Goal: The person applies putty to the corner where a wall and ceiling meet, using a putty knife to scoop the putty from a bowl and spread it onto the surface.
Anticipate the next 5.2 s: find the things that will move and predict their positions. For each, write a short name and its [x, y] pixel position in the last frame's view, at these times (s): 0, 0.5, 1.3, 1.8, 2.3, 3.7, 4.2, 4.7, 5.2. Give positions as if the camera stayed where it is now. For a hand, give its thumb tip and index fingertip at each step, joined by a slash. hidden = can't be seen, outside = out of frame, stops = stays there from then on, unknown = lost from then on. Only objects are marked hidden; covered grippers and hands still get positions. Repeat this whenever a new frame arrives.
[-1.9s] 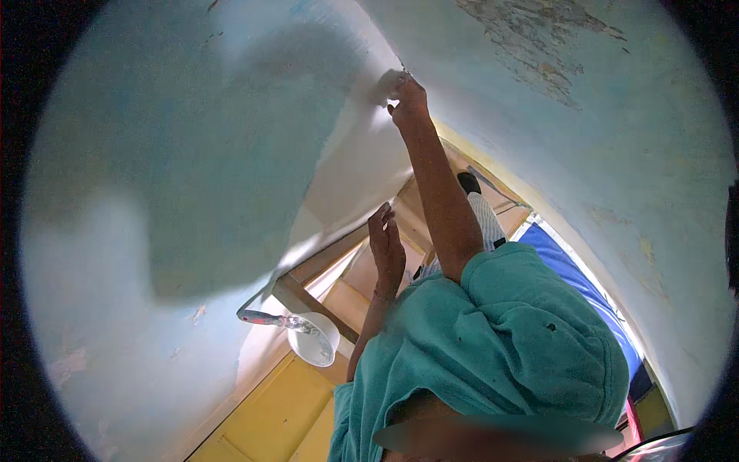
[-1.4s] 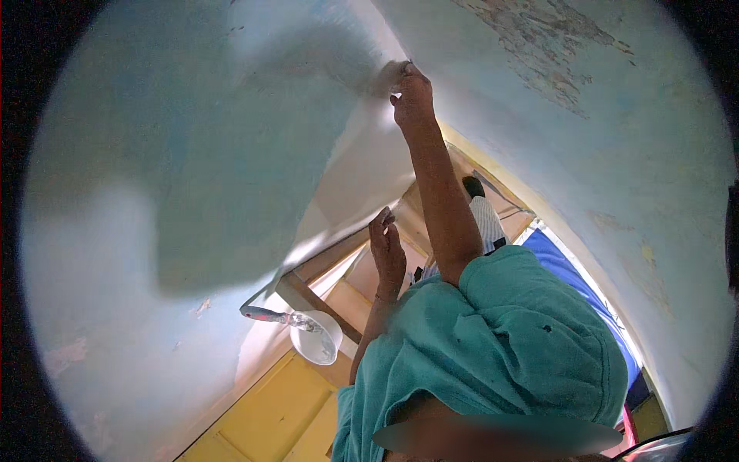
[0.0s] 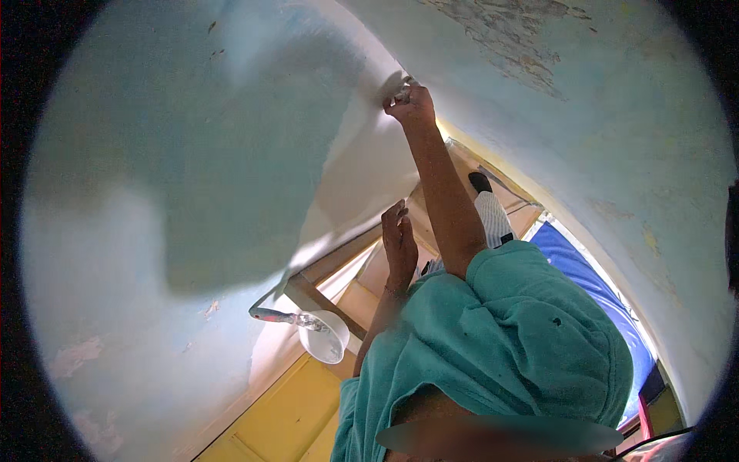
small lump of white putty: [408, 83] [392, 74] [423, 87] [414, 75] [422, 48] [412, 43] [410, 62] [419, 45] [424, 60]
left hand: [404, 219]/[402, 204] [399, 222]/[396, 208] [421, 198]/[414, 182] [417, 185]/[413, 167] [420, 195]/[411, 177] [416, 198]/[406, 182] [426, 199]/[417, 183] [417, 209]/[409, 193] [414, 211]/[404, 196]
right hand: [409, 82]/[403, 77] [382, 73]/[383, 70] [422, 82]/[418, 81] [413, 66]/[409, 67] [420, 40]/[409, 44] [413, 37]/[411, 38] [427, 99]/[412, 61] [430, 81]/[423, 51] [435, 101]/[427, 66]

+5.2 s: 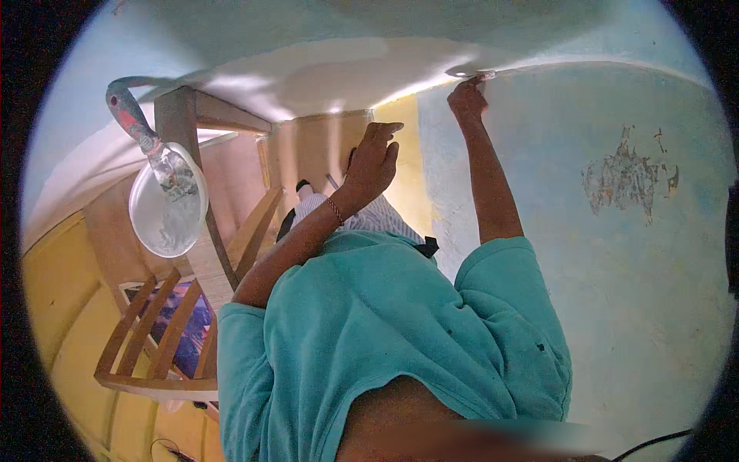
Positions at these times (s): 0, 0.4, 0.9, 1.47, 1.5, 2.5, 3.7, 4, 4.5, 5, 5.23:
small lump of white putty: [488, 75] [514, 75] [497, 75] [512, 71] [504, 74] [527, 69] [490, 88] [484, 80] [479, 75] [484, 84] [481, 76]
left hand: [392, 145]/[399, 127] [405, 146]/[414, 128] [403, 148]/[412, 130] [413, 141]/[423, 124] [417, 139]/[427, 122] [436, 145]/[447, 127] [437, 152]/[447, 135] [431, 150]/[441, 134] [422, 148]/[433, 130] stops
right hand: [453, 94]/[482, 78] [483, 90]/[517, 75] [476, 92]/[503, 75] [490, 87]/[520, 70] [487, 87]/[517, 71] [499, 85]/[529, 70] [461, 110]/[488, 89] [460, 102]/[485, 81] [455, 96]/[479, 77] [458, 105]/[486, 86] [456, 97]/[484, 78]

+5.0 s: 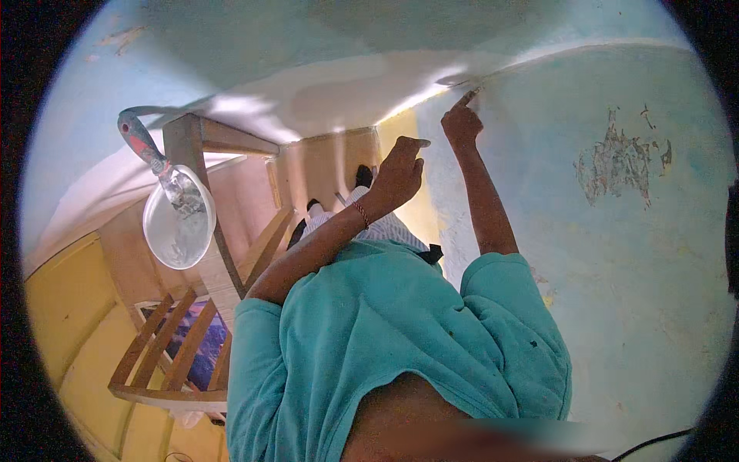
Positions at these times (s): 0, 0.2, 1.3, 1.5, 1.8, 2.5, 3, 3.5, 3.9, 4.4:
small lump of white putty: [475, 90] [471, 83] [503, 70] [492, 74] [467, 87] [489, 76] [541, 57] [502, 71] [484, 77] [461, 99]
left hand: [417, 161]/[426, 143] [413, 162]/[421, 144] [417, 161]/[426, 145] [415, 161]/[424, 144] [409, 161]/[418, 143] [416, 162]/[426, 146] [430, 145]/[441, 129] [430, 151]/[438, 134] [414, 149]/[424, 132] [412, 152]/[420, 134]
right hand: [452, 114]/[477, 92] [449, 106]/[474, 85] [477, 92]/[505, 71] [466, 99]/[493, 75] [450, 109]/[471, 87] [467, 99]/[493, 77] [500, 79]/[537, 62] [476, 96]/[505, 72] [458, 101]/[482, 79] [453, 99]/[452, 98]

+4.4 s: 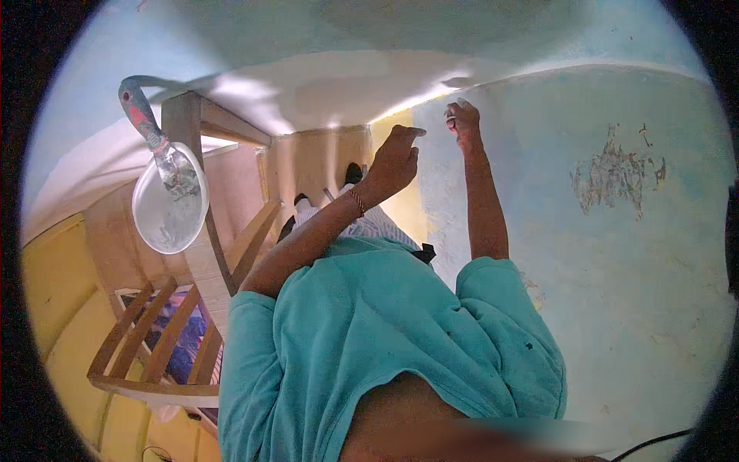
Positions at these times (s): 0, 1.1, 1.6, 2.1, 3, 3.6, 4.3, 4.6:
left hand: [412, 151]/[422, 134] [404, 149]/[413, 132] [270, 139]/[263, 113] [144, 236]/[142, 227] [162, 229]/[163, 219] [170, 232]/[167, 220] stops
right hand: [454, 103]/[452, 102] [528, 98]/[519, 82] [364, 68]/[355, 54] [166, 211]/[161, 207] [179, 203]/[177, 192] [182, 204]/[182, 193] [178, 204]/[179, 190] [177, 204]/[178, 186]

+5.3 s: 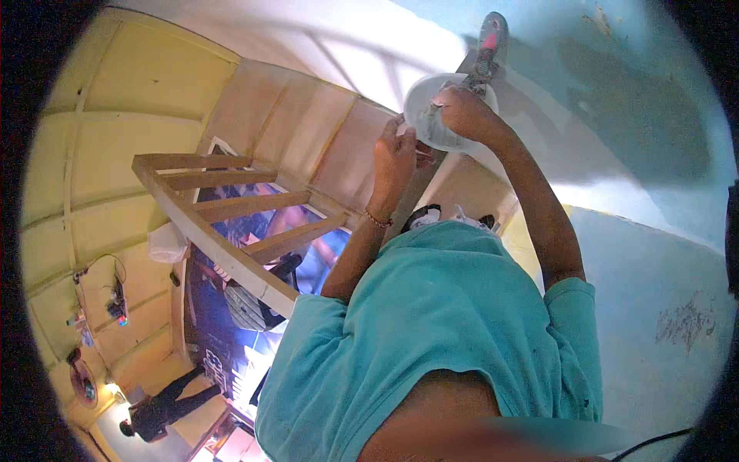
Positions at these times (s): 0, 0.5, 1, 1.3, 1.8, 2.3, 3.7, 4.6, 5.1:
small lump of white putty: [432, 111] [547, 93] [609, 218] [603, 212] [606, 209] [622, 211] [605, 210] stops
left hand: [410, 134]/[409, 120] [446, 113]/[442, 88] [528, 174]/[534, 156] [538, 175]/[546, 160] [550, 180]/[557, 164] [548, 170]/[554, 157] [568, 219]/[575, 212] [569, 218]/[576, 210] [581, 229]/[589, 223]
right hand: [441, 109]/[434, 106] [554, 125]/[546, 104] [606, 219]/[607, 217] [600, 212]/[601, 210] [606, 210]/[609, 206] [621, 208]/[622, 206] [604, 211]/[605, 209] [600, 201]/[606, 203] [603, 200]/[608, 199]

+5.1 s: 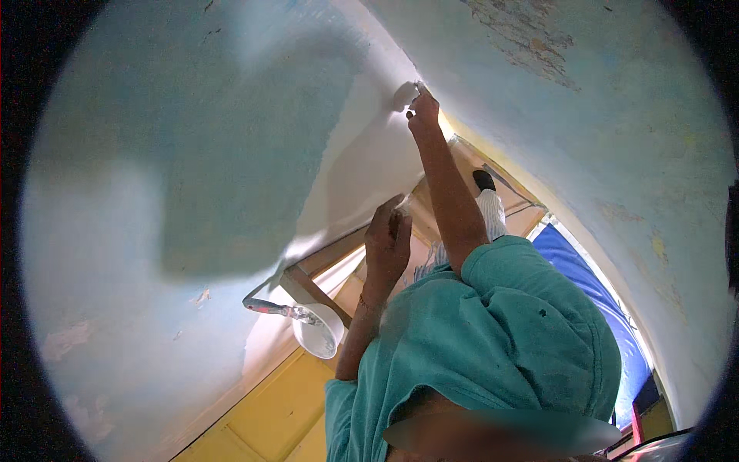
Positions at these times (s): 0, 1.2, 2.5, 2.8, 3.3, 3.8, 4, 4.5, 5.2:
small lump of white putty: [419, 87] [415, 82] [406, 66] [398, 57] [429, 72] [434, 98] [428, 97] [428, 83] [415, 69]
left hand: [406, 219]/[401, 200] [438, 117]/[417, 98] [427, 117]/[400, 91] [425, 111]/[394, 83] [468, 143]/[434, 114] [462, 130]/[430, 115] [461, 125]/[433, 111] [455, 118]/[436, 104] [456, 121]/[432, 99]
right hand: [413, 93]/[412, 83] [406, 96]/[410, 85] [393, 74]/[392, 76] [384, 63]/[384, 67] [431, 82]/[425, 70] [430, 105]/[437, 109] [424, 107]/[432, 110] [430, 98]/[427, 92] [418, 80]/[412, 67]

